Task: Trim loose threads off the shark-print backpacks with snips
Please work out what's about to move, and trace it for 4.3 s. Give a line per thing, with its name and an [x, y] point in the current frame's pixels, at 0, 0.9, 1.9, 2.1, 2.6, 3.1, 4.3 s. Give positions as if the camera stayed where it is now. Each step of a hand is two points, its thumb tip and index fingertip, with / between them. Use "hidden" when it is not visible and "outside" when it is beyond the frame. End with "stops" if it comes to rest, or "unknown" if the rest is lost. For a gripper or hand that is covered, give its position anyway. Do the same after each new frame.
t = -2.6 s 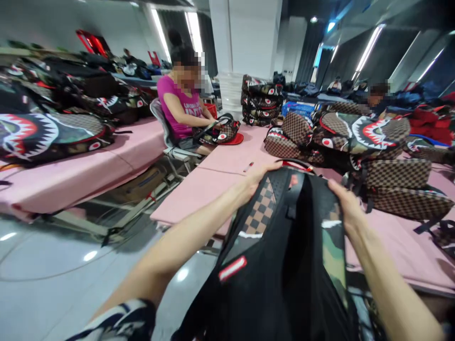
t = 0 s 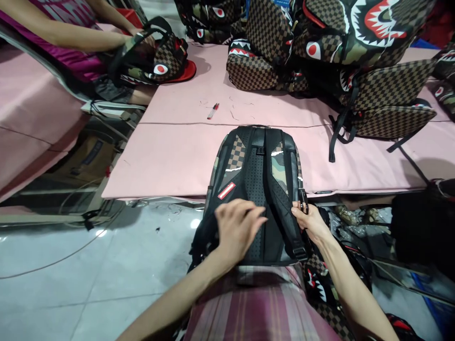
shark-print checkered backpack: [256, 194] [259, 195] [257, 196] [256, 198] [256, 196] [259, 200] [252, 208]
black thread snips: [304, 202] [296, 215] [303, 200] [301, 194] [302, 193] [304, 194] [310, 203]
left hand: [262, 216]/[261, 206] [281, 209]/[284, 216] [267, 195]/[269, 191] [279, 192]/[278, 198] [282, 198]/[279, 199] [279, 197]/[278, 203] [211, 212]/[208, 186]
right hand: [291, 209]/[292, 208] [304, 217]/[301, 212] [294, 201]/[294, 197] [288, 199]/[288, 198] [289, 201]/[291, 200] [289, 202]/[293, 200] [295, 204]/[302, 186]

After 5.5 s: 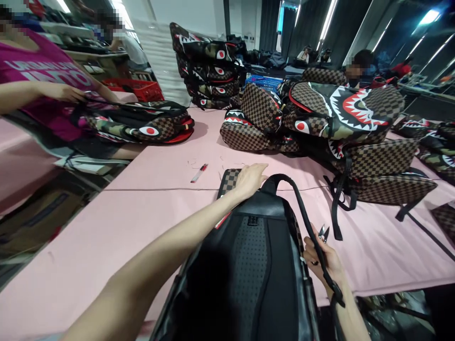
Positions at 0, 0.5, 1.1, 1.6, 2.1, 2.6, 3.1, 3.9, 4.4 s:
shark-print checkered backpack: [245, 270] [252, 258] [255, 263] [260, 267] outside outside hidden hidden hidden
black thread snips: [322, 237] [317, 238] [307, 201] [297, 197] [358, 258] outside outside outside outside
left hand: [266, 176]/[269, 166] [272, 181]/[268, 184] [274, 188]/[273, 194] [282, 185]/[282, 190] [322, 252]/[315, 243] [343, 297]/[338, 286] [353, 324]/[350, 314] [358, 338]/[347, 319] outside/[346, 318]
right hand: [314, 236]/[310, 227] [309, 238]/[306, 231] [297, 200]/[291, 197] [293, 196]/[291, 201] [350, 256]/[339, 266] outside outside outside outside

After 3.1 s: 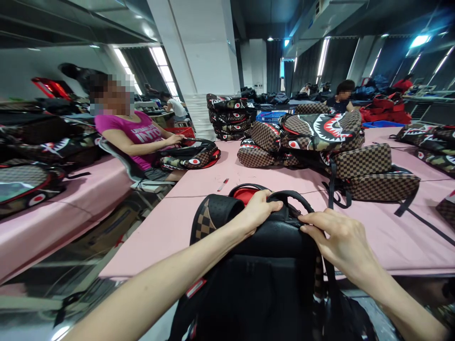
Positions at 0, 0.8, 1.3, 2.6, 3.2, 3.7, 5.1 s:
shark-print checkered backpack: [259, 275] [258, 280] [257, 281] [257, 281] [253, 283] [248, 281] [255, 280]
black thread snips: [299, 220] [301, 223] [299, 224] [297, 226] [295, 229] [334, 221] [341, 225]
left hand: [284, 205]/[283, 202] [284, 207]/[283, 205] [284, 208]/[282, 205] [283, 208]/[281, 205] [283, 206]/[284, 203] [278, 194]/[278, 201] [287, 243]/[284, 239]
right hand: [305, 223]/[299, 220] [310, 224]/[303, 219] [305, 226]/[301, 220] [308, 227]/[301, 224] [302, 221]/[280, 221] [317, 219]/[317, 199] [325, 225]/[324, 211]

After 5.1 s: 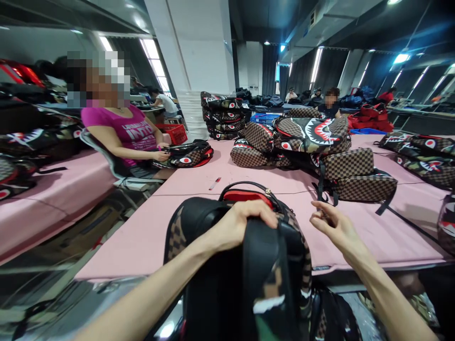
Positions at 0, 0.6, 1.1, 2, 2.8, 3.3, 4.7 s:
shark-print checkered backpack: [245, 265] [252, 267] [246, 272] [255, 271] [256, 277] [248, 270] [247, 274]
black thread snips: [326, 218] [302, 231] [304, 242] [308, 244] [305, 217] [303, 217] [294, 218]
left hand: [275, 231]/[273, 228] [259, 281]/[263, 282] [257, 218]/[270, 219] [278, 200]/[272, 213] [282, 220]/[279, 223] [282, 210]/[282, 211] [275, 204]/[275, 208]
right hand: [311, 218]/[311, 206] [300, 232]/[296, 227] [299, 235]/[292, 232] [301, 242]/[294, 235] [296, 213]/[292, 218] [293, 215]/[283, 214] [295, 220]/[291, 219]

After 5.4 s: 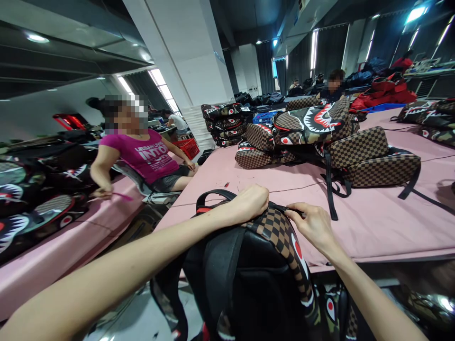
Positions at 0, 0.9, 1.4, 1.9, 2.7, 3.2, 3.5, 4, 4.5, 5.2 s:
shark-print checkered backpack: [247, 273] [246, 271] [243, 272] [235, 287] [210, 310] [217, 296] [221, 284] [252, 274] [212, 300] [194, 292]
black thread snips: [286, 209] [281, 205] [299, 201] [280, 241] [270, 253] [294, 230] [277, 241] [330, 223] [337, 243] [195, 314]
left hand: [264, 199]/[263, 204] [262, 199]/[263, 205] [264, 183]/[266, 196] [263, 189]/[266, 202] [253, 200]/[258, 215] [258, 196]/[267, 207] [231, 174]/[237, 180] [209, 217]/[216, 216] [225, 211]/[212, 224] [214, 243]/[226, 200]
right hand: [289, 209]/[285, 208] [284, 206]/[280, 206] [290, 202]/[287, 204] [284, 244]/[280, 238] [274, 257]/[271, 248] [278, 237]/[280, 220] [265, 245]/[260, 234] [315, 226]/[314, 219] [312, 235]/[310, 222] [198, 277]/[188, 265]

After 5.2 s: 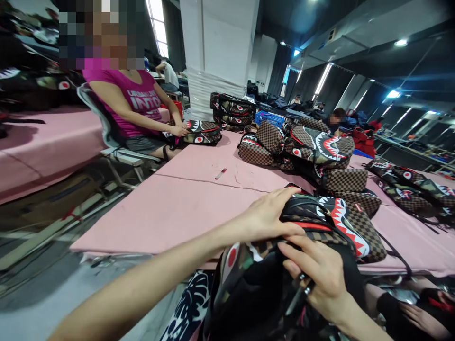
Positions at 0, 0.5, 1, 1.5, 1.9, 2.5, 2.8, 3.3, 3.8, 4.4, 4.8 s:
shark-print checkered backpack: [288, 270] [294, 267] [287, 268] [292, 270] [288, 272] [276, 263] [279, 270] [279, 271] [265, 274] [259, 315] [238, 300]
black thread snips: [304, 286] [329, 197] [304, 200] [299, 193] [303, 190] [309, 256] [306, 253] [319, 243] [306, 245] [329, 300] [312, 220]
left hand: [297, 234]/[303, 201] [282, 203]/[286, 203] [269, 205]/[269, 204] [294, 279]/[281, 274] [299, 276]/[287, 261] [287, 204]/[273, 213] [261, 210]/[254, 207] [272, 250]/[266, 262] [248, 259]/[257, 263] [230, 267]/[249, 271] [230, 188]/[240, 193]
right hand: [289, 259]/[278, 248] [319, 199]/[313, 197] [297, 220]/[298, 222] [288, 207]/[281, 200] [290, 198]/[286, 195] [293, 246]/[291, 250] [293, 244]/[305, 258] [303, 238]/[300, 235] [293, 242]/[298, 253] [305, 292]/[302, 293] [294, 221]/[293, 223]

